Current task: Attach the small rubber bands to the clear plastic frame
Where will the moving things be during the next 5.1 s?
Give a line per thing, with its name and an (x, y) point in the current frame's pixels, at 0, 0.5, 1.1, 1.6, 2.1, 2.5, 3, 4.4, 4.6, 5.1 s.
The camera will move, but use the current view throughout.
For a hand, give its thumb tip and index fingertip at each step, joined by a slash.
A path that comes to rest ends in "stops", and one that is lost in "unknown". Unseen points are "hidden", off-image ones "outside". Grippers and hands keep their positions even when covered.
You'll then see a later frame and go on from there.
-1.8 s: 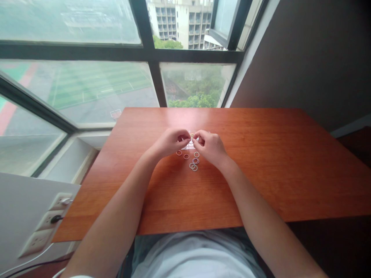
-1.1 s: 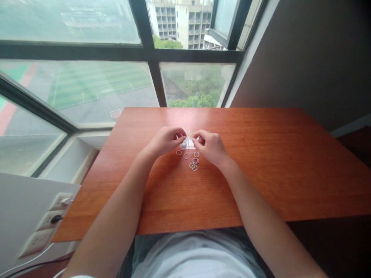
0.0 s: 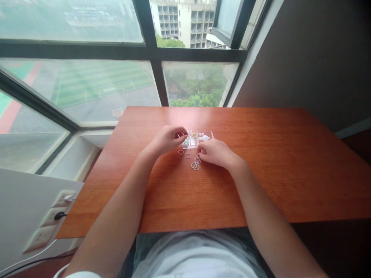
small pale yellow rubber band: (199, 154) (197, 135) (195, 136) (194, 135) (194, 135) (194, 135) (194, 135) hidden hidden hidden
small whitish rubber band: (197, 167) (197, 167) (197, 167) (197, 167) (197, 167) (197, 167) (195, 163) (194, 140) (196, 137) hidden
left hand: (186, 137)/(187, 138) (193, 137)/(193, 138) (195, 139)/(193, 142) (186, 136)/(186, 138) (185, 135)/(185, 137) (186, 136)/(186, 137) (186, 136)/(186, 138) (192, 141)/(194, 143) (195, 141)/(196, 142) (187, 135)/(186, 137)
right hand: (202, 154)/(200, 155) (201, 139)/(198, 137) (199, 139)/(197, 137) (200, 137)/(198, 136) (195, 148)/(192, 147) (198, 165)/(192, 166) (197, 162)/(193, 163) (196, 144)/(194, 144) (198, 139)/(198, 139) (201, 139)/(199, 139)

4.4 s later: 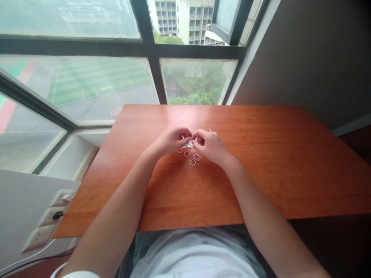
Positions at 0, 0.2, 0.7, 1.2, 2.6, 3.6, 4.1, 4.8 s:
small pale green rubber band: (192, 162) (192, 162) (192, 162) (192, 162) (193, 135) (193, 135) (192, 134) (187, 142)
left hand: (191, 139)/(193, 142) (193, 139)/(194, 140) (185, 133)/(184, 135) (184, 132)/(184, 134) (186, 133)/(185, 135) (193, 137)/(194, 138) (185, 134)/(186, 136) (186, 134)/(186, 136)

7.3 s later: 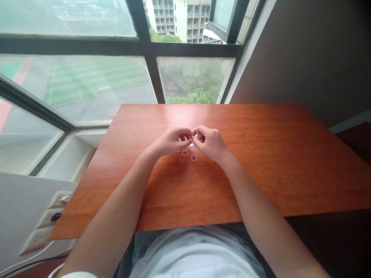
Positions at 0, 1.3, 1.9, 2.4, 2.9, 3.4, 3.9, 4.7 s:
small lilac rubber band: (194, 158) (194, 158) (194, 158) (194, 135) (195, 134) (194, 135) (193, 137) (190, 141)
left hand: (192, 142)/(193, 143) (191, 137)/(192, 138) (185, 133)/(186, 133) (187, 135)/(188, 136) (195, 135)/(192, 139) (194, 137)/(193, 141) (190, 139)/(192, 140) (184, 133)/(186, 134)
right hand: (195, 138)/(193, 137) (201, 137)/(197, 137) (197, 156)/(194, 158) (197, 137)/(195, 137) (197, 135)/(196, 135) (197, 135)/(195, 135) (197, 135)/(196, 135) (184, 158)/(182, 158)

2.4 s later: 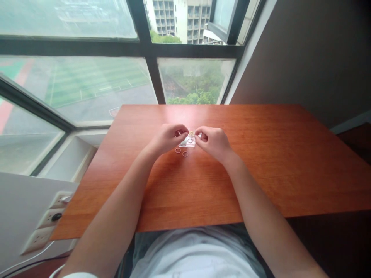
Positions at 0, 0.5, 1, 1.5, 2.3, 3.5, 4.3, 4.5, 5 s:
small pink rubber band: (185, 154) (185, 154) (185, 154) (185, 154) (183, 155) (195, 136) (194, 135) (194, 135) (191, 141)
left hand: (187, 135)/(188, 136) (195, 135)/(193, 139) (195, 138)/(193, 141) (191, 139)/(193, 140) (185, 134)/(187, 135) (185, 134)/(186, 135) (195, 135)/(195, 138) (193, 136)/(193, 138) (189, 136)/(190, 137)
right hand: (197, 137)/(196, 137) (197, 135)/(197, 135) (197, 136)/(196, 135) (198, 135)/(197, 135) (185, 158)/(182, 159) (195, 137)/(194, 137) (196, 137)/(195, 136) (197, 135)/(196, 135) (199, 134)/(199, 134)

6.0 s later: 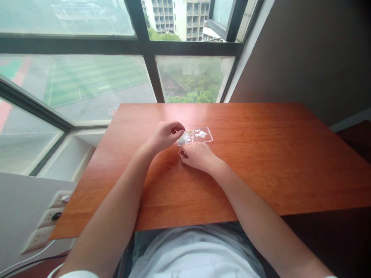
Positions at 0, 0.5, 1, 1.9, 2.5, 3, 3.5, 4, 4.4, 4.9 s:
clear plastic box with hinged lid: (194, 136) (194, 136) (194, 136) (194, 136) (194, 136) (194, 136) (193, 137) (188, 135) (186, 134) (185, 133)
small peach rubber band: (180, 152) (183, 145) (187, 135) (190, 139) hidden hidden hidden hidden hidden hidden
left hand: (183, 132)/(185, 133) (184, 133)/(185, 134) (187, 133)/(188, 136) (187, 133)/(189, 134) (188, 135)/(189, 135) (186, 137)/(182, 121) (185, 146)/(184, 126) (187, 143)/(184, 125) stops
right hand: (184, 153)/(183, 154) (186, 145)/(184, 146) (188, 139)/(187, 139) (197, 132)/(197, 131) (199, 131)/(199, 131) (208, 131)/(206, 130) (206, 136)/(208, 136) (195, 138)/(193, 122) (193, 141)/(190, 129) (191, 141)/(185, 134)

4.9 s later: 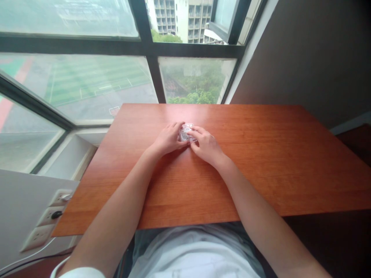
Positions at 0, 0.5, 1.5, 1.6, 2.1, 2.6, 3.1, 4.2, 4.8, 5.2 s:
clear plastic box with hinged lid: (187, 133) (187, 132) (195, 137) stops
left hand: (189, 142)/(187, 125) (189, 142)/(183, 128) (194, 149)/(193, 132) (193, 150)/(193, 133) (194, 149)/(191, 135) (194, 148)/(192, 131) (193, 148)/(192, 131) (194, 149)/(191, 135) stops
right hand: (193, 142)/(186, 135) (193, 141)/(187, 134) (199, 136)/(201, 131) (199, 136)/(201, 131) (200, 134)/(201, 130) (199, 134)/(202, 130) (200, 133)/(201, 129) (199, 134)/(201, 131) (199, 133)/(199, 129) (200, 133)/(199, 127)

